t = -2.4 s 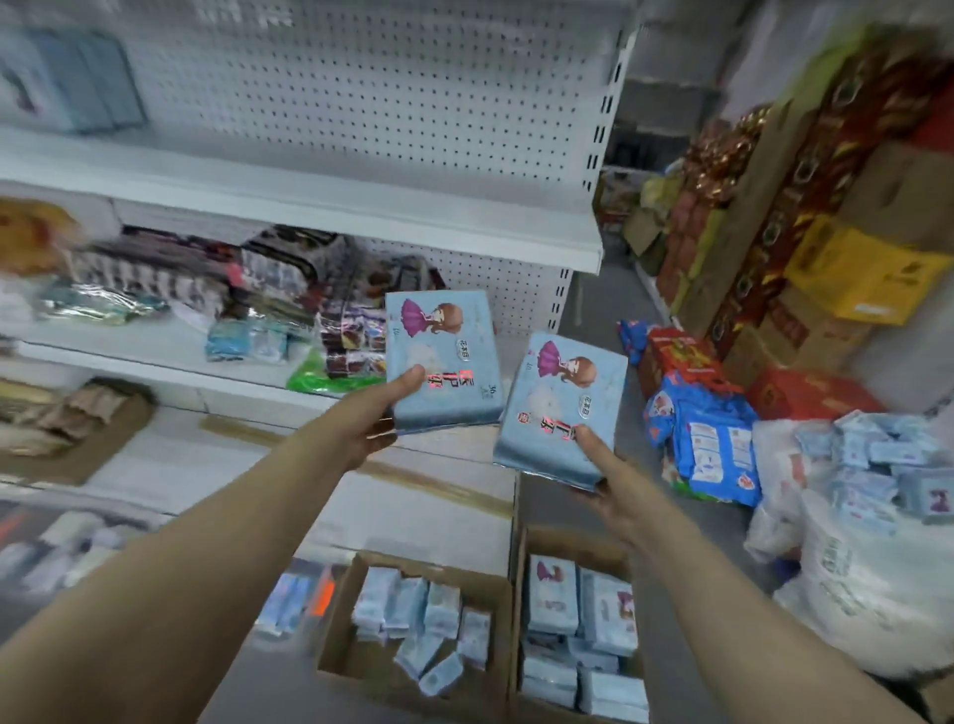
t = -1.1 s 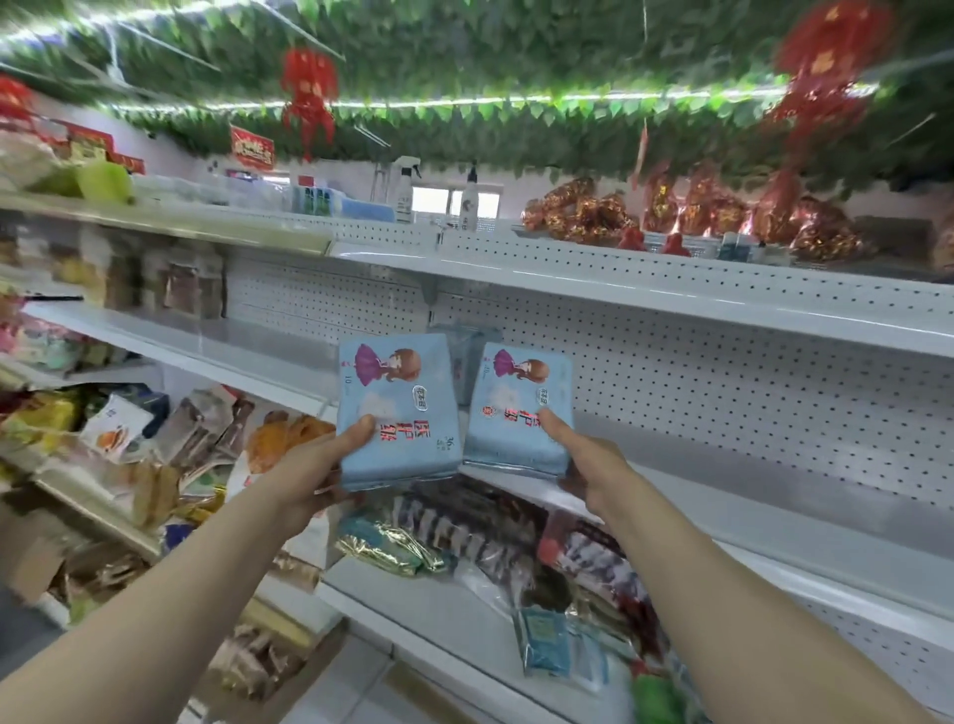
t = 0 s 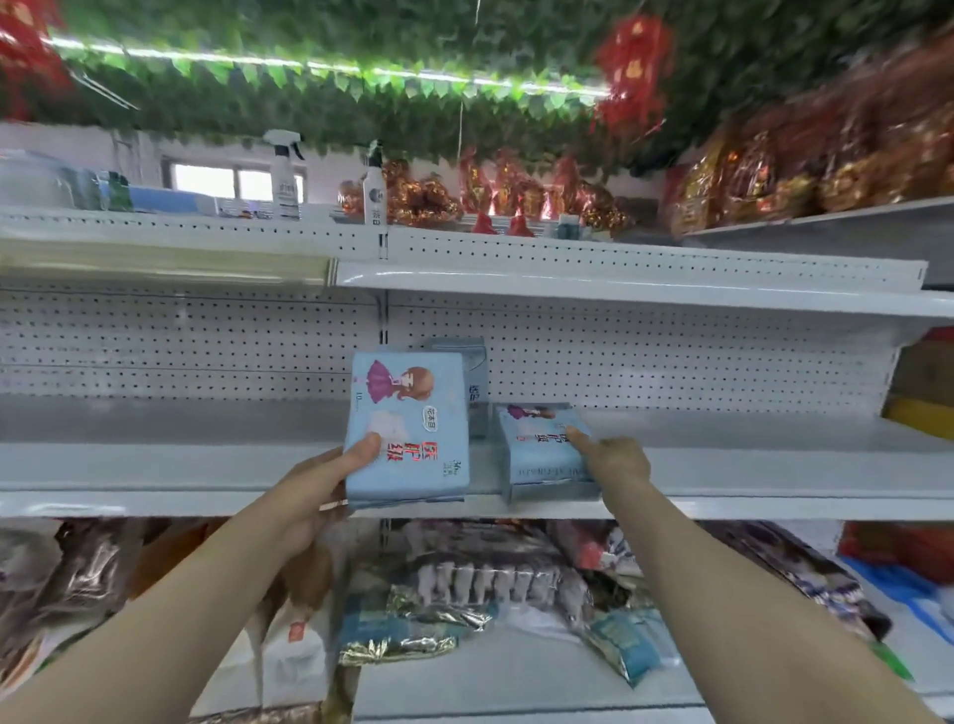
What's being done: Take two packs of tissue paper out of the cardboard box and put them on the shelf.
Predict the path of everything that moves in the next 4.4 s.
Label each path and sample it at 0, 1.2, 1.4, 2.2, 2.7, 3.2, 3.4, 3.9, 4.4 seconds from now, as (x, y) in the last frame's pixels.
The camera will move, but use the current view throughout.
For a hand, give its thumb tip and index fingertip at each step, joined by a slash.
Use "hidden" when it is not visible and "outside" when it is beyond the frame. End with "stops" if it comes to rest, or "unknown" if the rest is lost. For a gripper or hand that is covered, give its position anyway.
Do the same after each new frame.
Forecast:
light blue tissue pack with cartoon girl: (408, 425) (417, 420) (415, 425) (349, 402) (305, 385) (323, 382) (324, 380) (329, 382) (318, 374)
left hand: (381, 442)/(384, 453) (312, 350)/(362, 387) (343, 357)/(361, 384) (320, 365)/(318, 386) (273, 354)/(272, 346) (286, 356)/(283, 346) (291, 356)/(288, 348) (300, 360)/(291, 348) (304, 339)/(263, 349)
right hand: (566, 427)/(585, 463) (462, 334)/(430, 378) (432, 381)/(419, 401) (358, 398)/(379, 389) (292, 395)/(317, 388) (313, 393)/(333, 384) (306, 385)/(334, 381) (325, 385)/(338, 376) (326, 374)/(349, 362)

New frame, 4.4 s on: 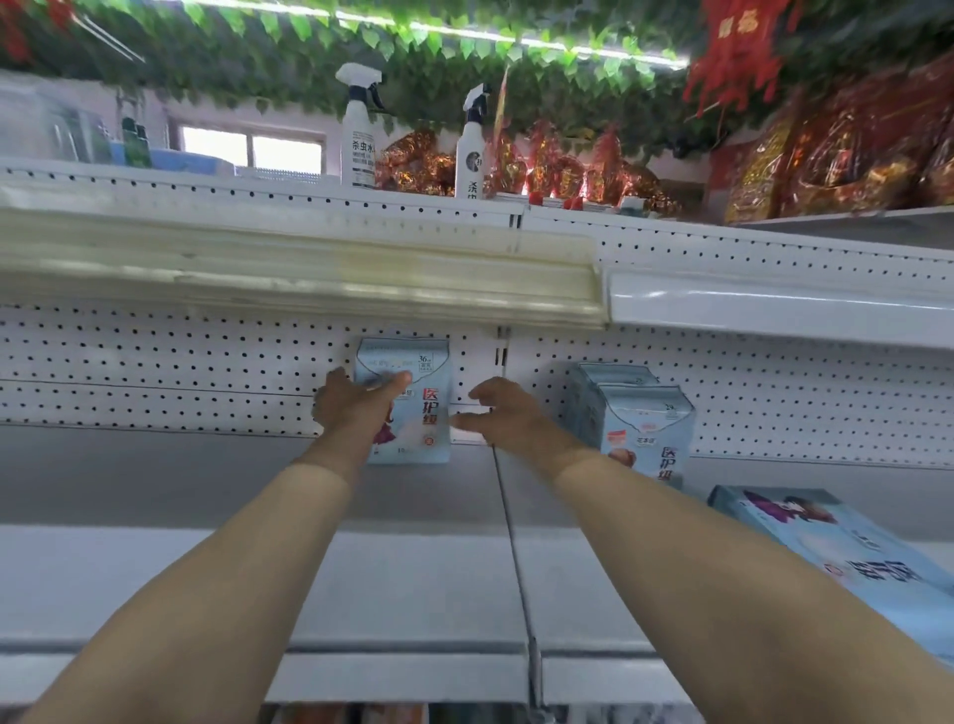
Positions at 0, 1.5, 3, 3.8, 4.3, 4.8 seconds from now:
light blue tissue pack with cartoon girl: (842, 557) (853, 565) (566, 470) (515, 445) (509, 440) (499, 416)
left hand: (416, 366)/(346, 372) (916, 460)/(808, 498) (572, 462)/(517, 430) (519, 430)/(482, 341) (505, 437)/(487, 375) (495, 413)/(471, 359)
right hand: (448, 419)/(470, 397) outside/(916, 523) (612, 477)/(607, 425) (537, 431)/(547, 382) (531, 437)/(532, 386) (520, 416)/(522, 367)

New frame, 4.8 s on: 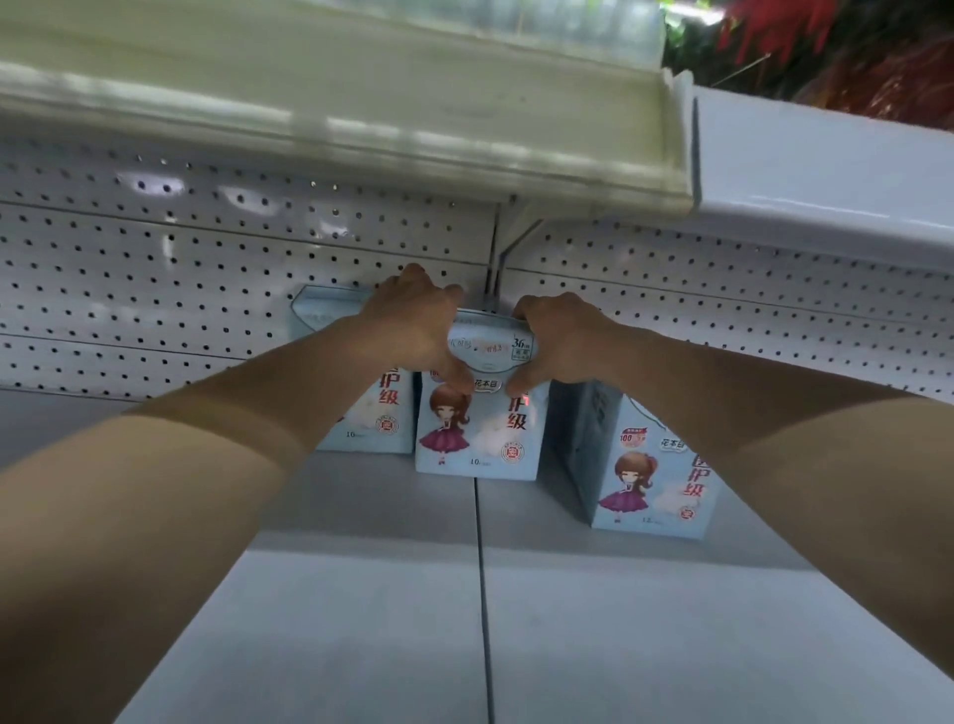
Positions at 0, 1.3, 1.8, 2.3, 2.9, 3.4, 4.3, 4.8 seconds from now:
left hand: (473, 394)/(448, 322) (485, 383)/(458, 291) (553, 363)/(499, 296) outside unknown
right hand: (507, 400)/(514, 335) (515, 367)/(526, 295) (603, 346)/(625, 292) outside unknown

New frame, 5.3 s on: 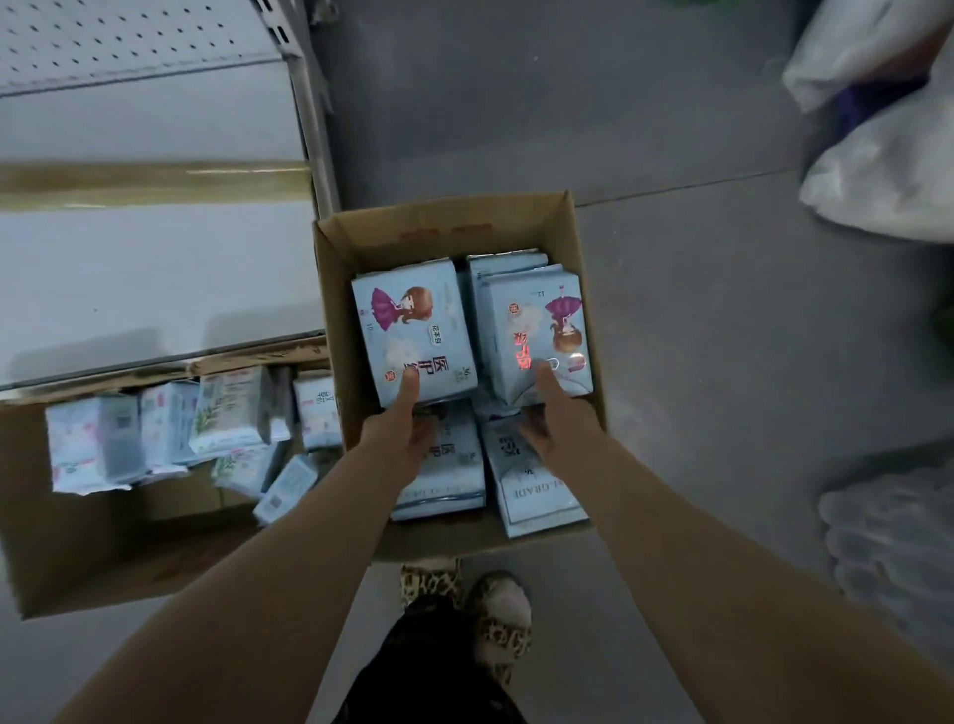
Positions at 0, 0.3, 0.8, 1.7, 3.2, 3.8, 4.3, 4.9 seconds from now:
light blue tissue pack with cartoon girl: (414, 333) (418, 328) (419, 303) (26, 528) hidden hidden hidden hidden
light blue tissue pack with cartoon girl: (538, 336) (530, 323) (527, 324) (564, 393) hidden hidden hidden hidden
left hand: (424, 374)/(424, 403) (418, 346)/(424, 372) (411, 322)/(413, 351) outside/(67, 649) unknown
right hand: (529, 365)/(529, 383) (516, 350)/(518, 356) (508, 348)/(513, 355) outside/(568, 542) unknown

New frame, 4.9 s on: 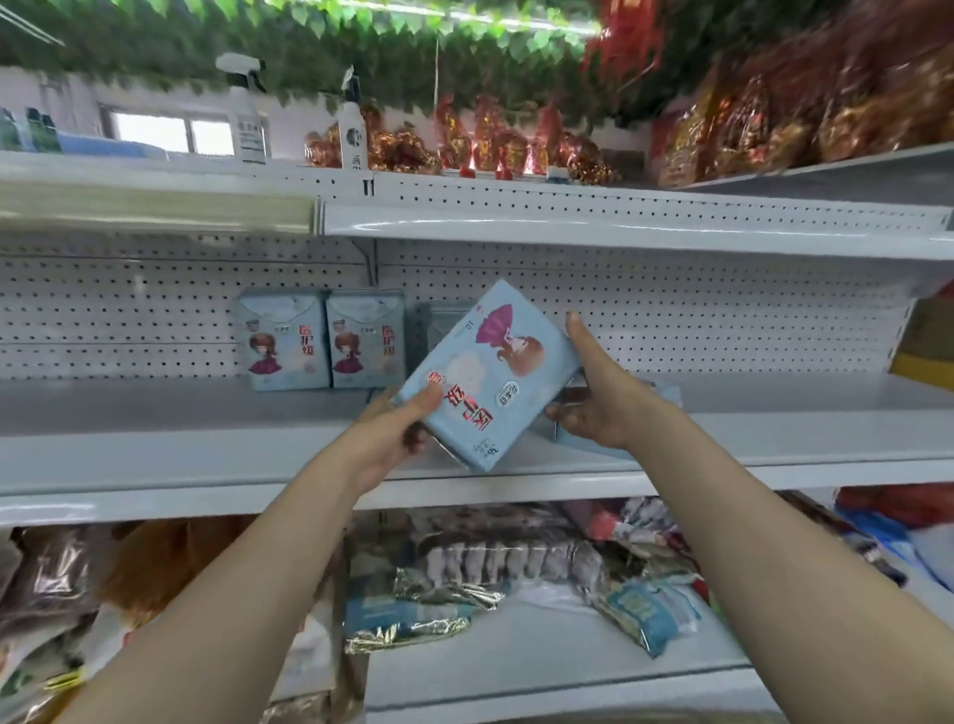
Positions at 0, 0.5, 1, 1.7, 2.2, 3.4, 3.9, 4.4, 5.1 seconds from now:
light blue tissue pack with cartoon girl: (489, 375) (420, 410) (389, 408) (348, 385) (273, 369) (287, 354) (279, 352) (266, 352) (266, 352)
left hand: (445, 393)/(442, 401) (342, 335)/(397, 366) (352, 369)/(371, 389) (311, 370)/(304, 357) (243, 369)/(237, 354) (256, 373)/(242, 339) (254, 359)/(207, 333) (355, 323)/(307, 283) (617, 364)/(575, 349)
right hand: (568, 315)/(545, 370) (487, 336)/(468, 403) (427, 361)/(436, 369) (370, 372)/(374, 357) (287, 391)/(311, 336) (301, 376)/(316, 339) (312, 369)/(331, 338) (396, 338)/(419, 303) (654, 354)/(672, 345)

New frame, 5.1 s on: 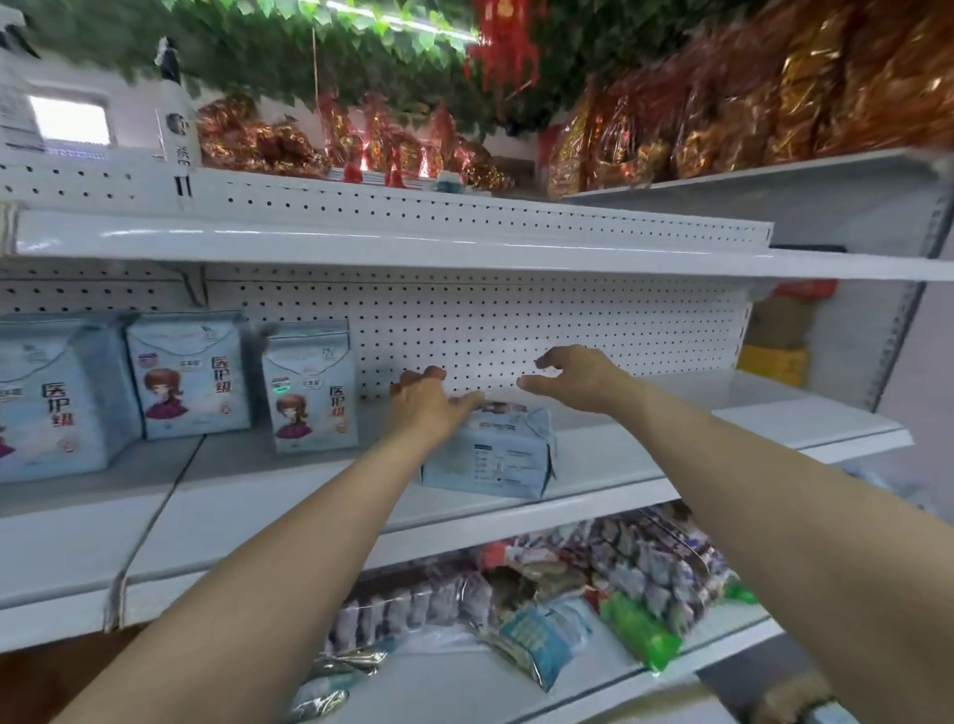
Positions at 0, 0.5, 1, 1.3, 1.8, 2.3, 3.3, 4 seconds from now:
light blue tissue pack with cartoon girl: (492, 448) (486, 446) (427, 434) (357, 416) (304, 430) (315, 416) stops
left hand: (482, 390)/(441, 373) (485, 407)/(439, 418) (405, 415)/(383, 410) (324, 426)/(317, 429) (294, 484)/(282, 449) (308, 458)/(294, 447) (278, 311)/(264, 312) (332, 313)/(304, 341)
right hand: (517, 378)/(539, 365) (508, 422)/(527, 409) (457, 417)/(463, 404) (380, 412)/(394, 396) (307, 421)/(321, 370) (331, 411)/(345, 366) (381, 351)/(375, 357) (365, 356)/(314, 382)

